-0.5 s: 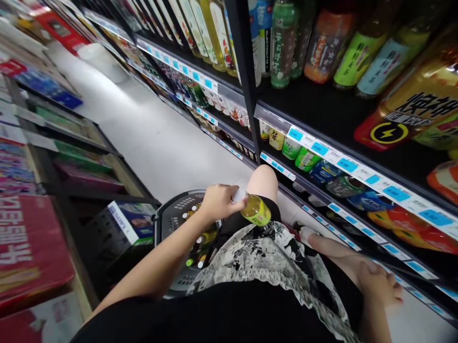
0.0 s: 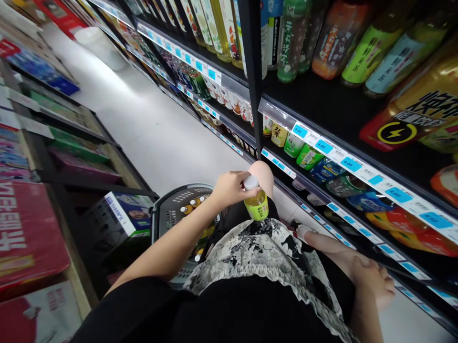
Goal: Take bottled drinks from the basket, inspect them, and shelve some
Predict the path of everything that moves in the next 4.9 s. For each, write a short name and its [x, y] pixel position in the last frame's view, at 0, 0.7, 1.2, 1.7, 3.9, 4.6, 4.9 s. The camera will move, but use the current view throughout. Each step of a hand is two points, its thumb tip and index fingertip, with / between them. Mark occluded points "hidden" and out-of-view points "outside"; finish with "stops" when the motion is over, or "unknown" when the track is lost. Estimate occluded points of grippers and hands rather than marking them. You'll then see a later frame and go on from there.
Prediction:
tea bottle with yellow-green label: [256, 202] [254, 202] [281, 221] [305, 200] [283, 213] [298, 217] [299, 217]
left hand: [259, 189]/[243, 188] [259, 183]/[251, 182] [251, 161]/[271, 180] [252, 126]/[270, 159] [288, 258]/[269, 172] [292, 264]/[295, 185] [293, 261]/[295, 184]

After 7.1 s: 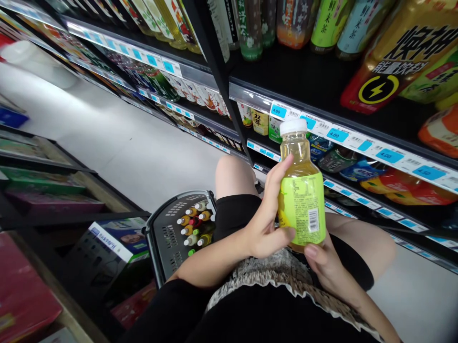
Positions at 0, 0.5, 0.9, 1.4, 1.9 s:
tea bottle with yellow-green label: [301, 192] [306, 195] [323, 205] [335, 221] [323, 208]
left hand: [304, 241]/[290, 158] [310, 239]/[297, 160] [293, 206]/[277, 153] [325, 262]/[338, 209] [352, 266]/[325, 181]
right hand: [300, 247]/[294, 200] [305, 248]/[296, 202] [355, 256]/[308, 218] unknown

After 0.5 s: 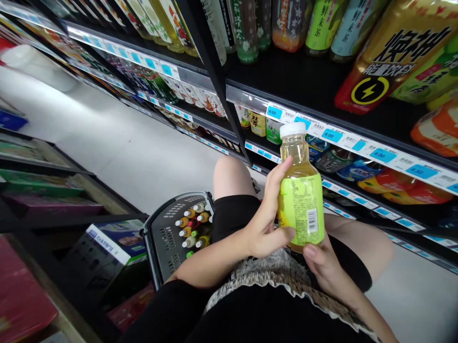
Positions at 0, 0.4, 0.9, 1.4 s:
tea bottle with yellow-green label: [300, 194] [317, 204] [329, 220] [318, 207]
left hand: [303, 237]/[290, 160] [286, 205]/[271, 154] [318, 260]/[333, 208] [344, 264]/[318, 180]
right hand: [300, 247]/[292, 202] [347, 254]/[303, 217] unknown

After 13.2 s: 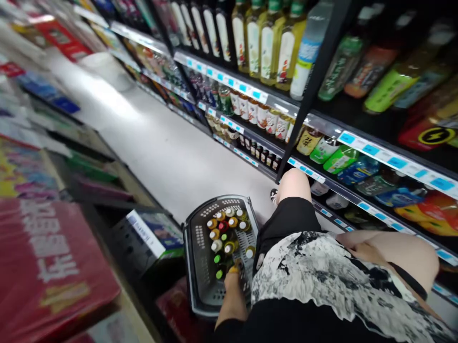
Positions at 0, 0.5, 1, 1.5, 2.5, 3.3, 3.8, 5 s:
orange drink bottle with navy label: [233, 272] [233, 252] [276, 200] [333, 216] [388, 209] [390, 207] [366, 198] hidden
left hand: [243, 272]/[239, 273] [228, 249]/[228, 252] [263, 201]/[252, 216] [344, 193]/[325, 204] [412, 189]/[399, 184] [418, 186]/[405, 181] [383, 172]/[360, 176] unknown

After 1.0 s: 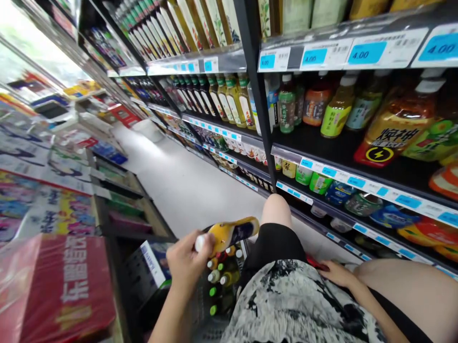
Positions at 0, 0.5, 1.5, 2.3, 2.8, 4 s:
orange drink bottle with navy label: [229, 233] [305, 245] [344, 237] [347, 234] [333, 223] outside
left hand: [209, 236]/[205, 250] [298, 221]/[284, 233] [336, 218]/[334, 211] [344, 214]/[341, 208] [329, 198]/[320, 201] unknown
right hand: [314, 271]/[311, 264] [322, 247]/[304, 244] [345, 258]/[350, 238] [347, 255]/[349, 237] [343, 242]/[335, 234] [311, 244]/[304, 237]

